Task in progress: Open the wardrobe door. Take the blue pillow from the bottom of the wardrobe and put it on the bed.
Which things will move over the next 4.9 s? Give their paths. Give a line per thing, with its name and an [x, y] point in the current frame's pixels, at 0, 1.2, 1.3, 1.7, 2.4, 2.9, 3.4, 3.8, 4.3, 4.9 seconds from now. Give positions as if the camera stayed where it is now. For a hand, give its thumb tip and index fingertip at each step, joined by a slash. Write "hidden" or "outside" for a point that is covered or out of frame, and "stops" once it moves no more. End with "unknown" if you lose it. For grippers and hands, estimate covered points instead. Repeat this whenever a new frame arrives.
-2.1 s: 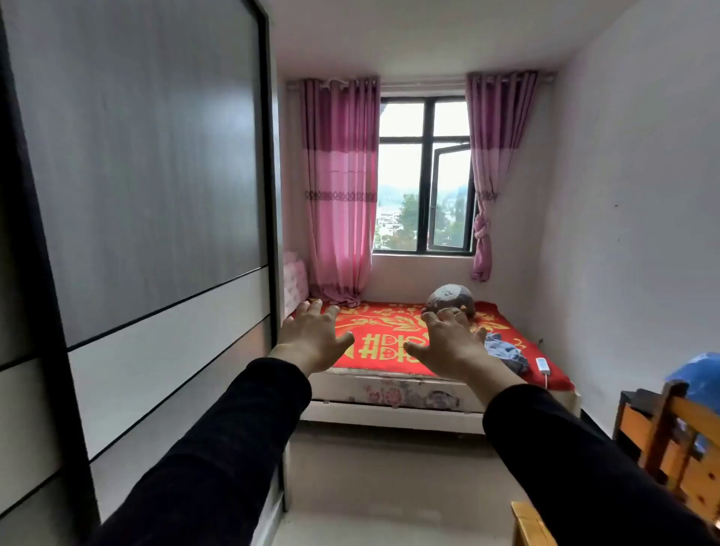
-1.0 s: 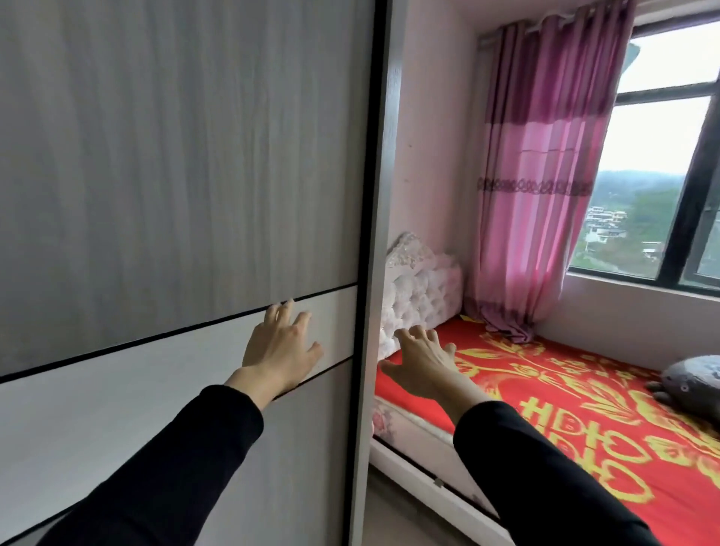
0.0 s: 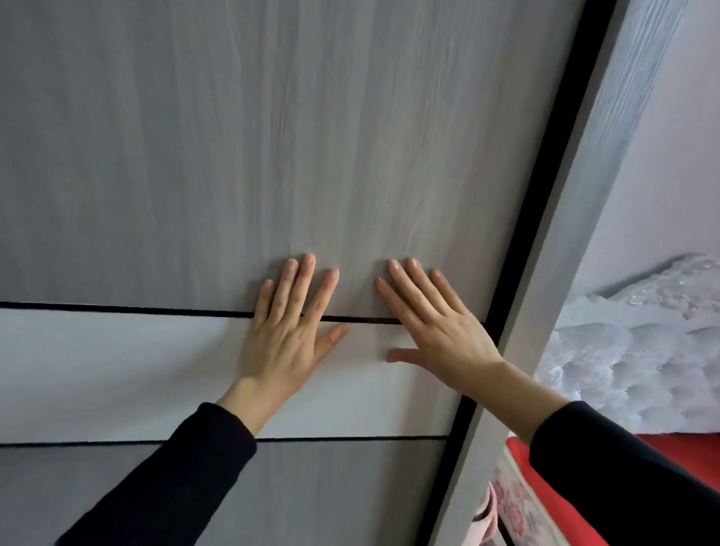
gray sliding wardrobe door: [242, 248] [27, 208] outside outside outside outside outside outside hidden hidden
left hand: [343, 320]/[325, 269] [137, 309]/[103, 254] [95, 308]/[60, 254] outside outside outside outside outside outside outside/[239, 536]
right hand: [392, 356]/[388, 274] [232, 334]/[207, 259] [219, 313]/[199, 235] [74, 300]/[38, 213] outside outside outside outside outside outside/[300, 545]

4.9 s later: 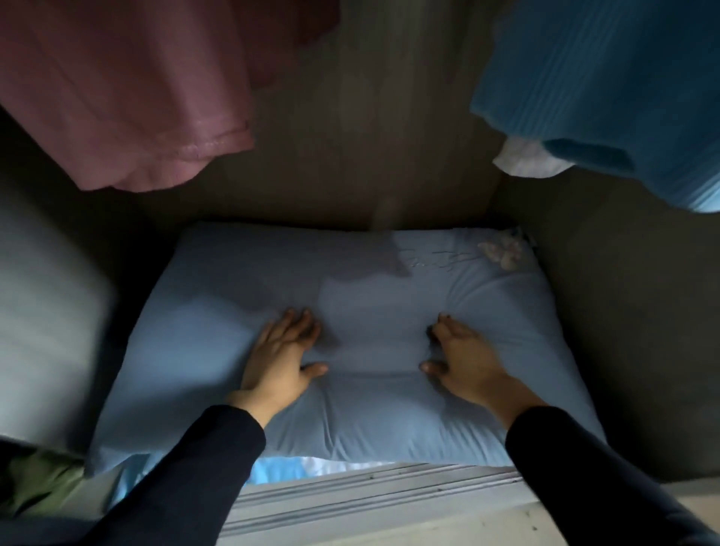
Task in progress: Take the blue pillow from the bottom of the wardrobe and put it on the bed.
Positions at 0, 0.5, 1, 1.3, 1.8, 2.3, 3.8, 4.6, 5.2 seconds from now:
blue pillow: [354, 338] [342, 404] hidden hidden hidden hidden outside outside outside
left hand: [327, 358]/[318, 314] [262, 299]/[275, 304] unknown
right hand: [422, 358]/[430, 322] [466, 352]/[465, 348] unknown

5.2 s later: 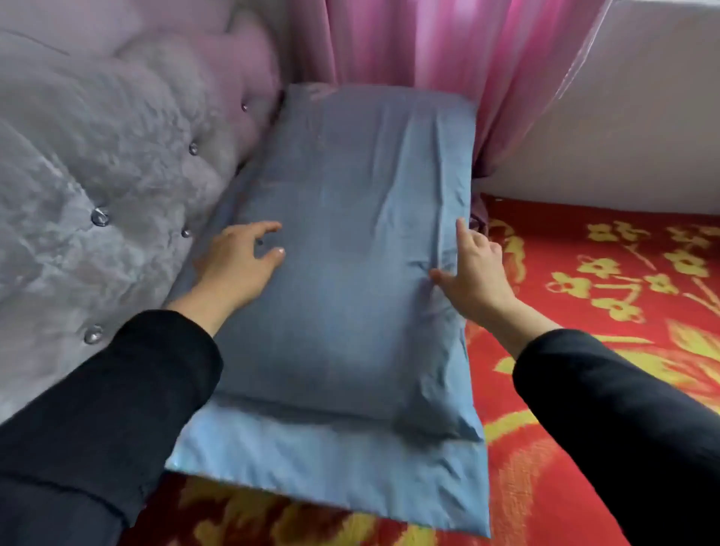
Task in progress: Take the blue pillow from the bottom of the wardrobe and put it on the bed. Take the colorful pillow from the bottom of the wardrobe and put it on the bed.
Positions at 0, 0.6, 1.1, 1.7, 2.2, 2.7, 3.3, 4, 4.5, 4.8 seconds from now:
blue pillow: [349, 276] [343, 272] [341, 259] stops
left hand: [280, 250]/[278, 224] [305, 391]/[290, 349] outside/[317, 493] unknown
right hand: [429, 273]/[458, 220] [382, 433]/[378, 373] outside/[407, 502] unknown

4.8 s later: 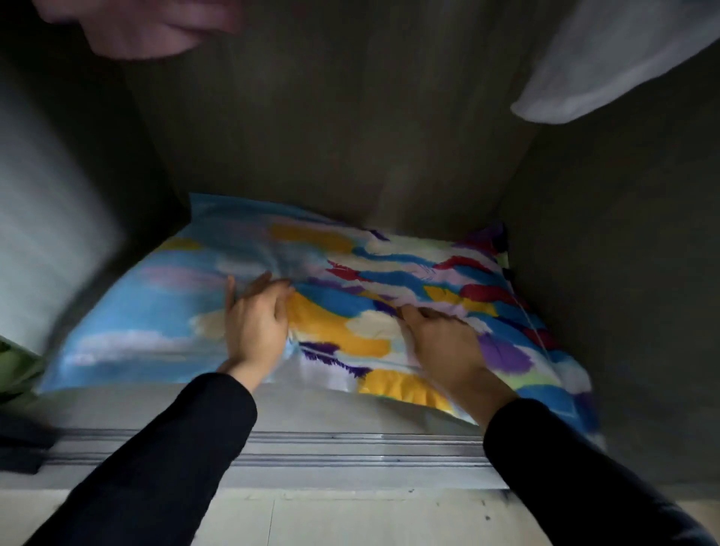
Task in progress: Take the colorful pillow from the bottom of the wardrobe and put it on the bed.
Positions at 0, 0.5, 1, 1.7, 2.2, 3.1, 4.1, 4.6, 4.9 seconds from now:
colorful feather-print pillow: [338, 310] hidden hidden hidden hidden outside outside outside outside
left hand: [279, 296]/[287, 289] [221, 219]/[236, 254] unknown
right hand: [416, 334]/[399, 298] [515, 404]/[504, 387] unknown

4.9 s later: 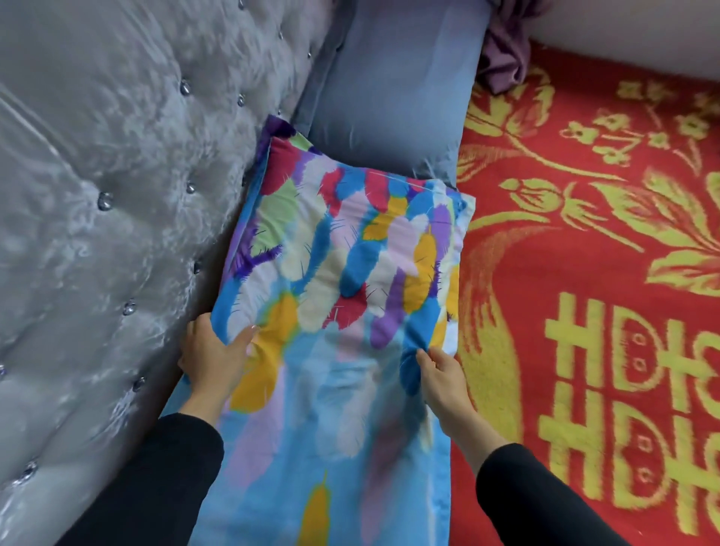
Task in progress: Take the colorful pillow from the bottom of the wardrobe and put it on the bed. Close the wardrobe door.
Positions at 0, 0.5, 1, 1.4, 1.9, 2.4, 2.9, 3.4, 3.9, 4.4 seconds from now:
left hand: [251, 327]/[223, 324] [308, 384]/[295, 362] outside/[352, 534] outside unknown
right hand: [420, 351]/[420, 370] [374, 378]/[378, 358] outside/[430, 489] outside unknown

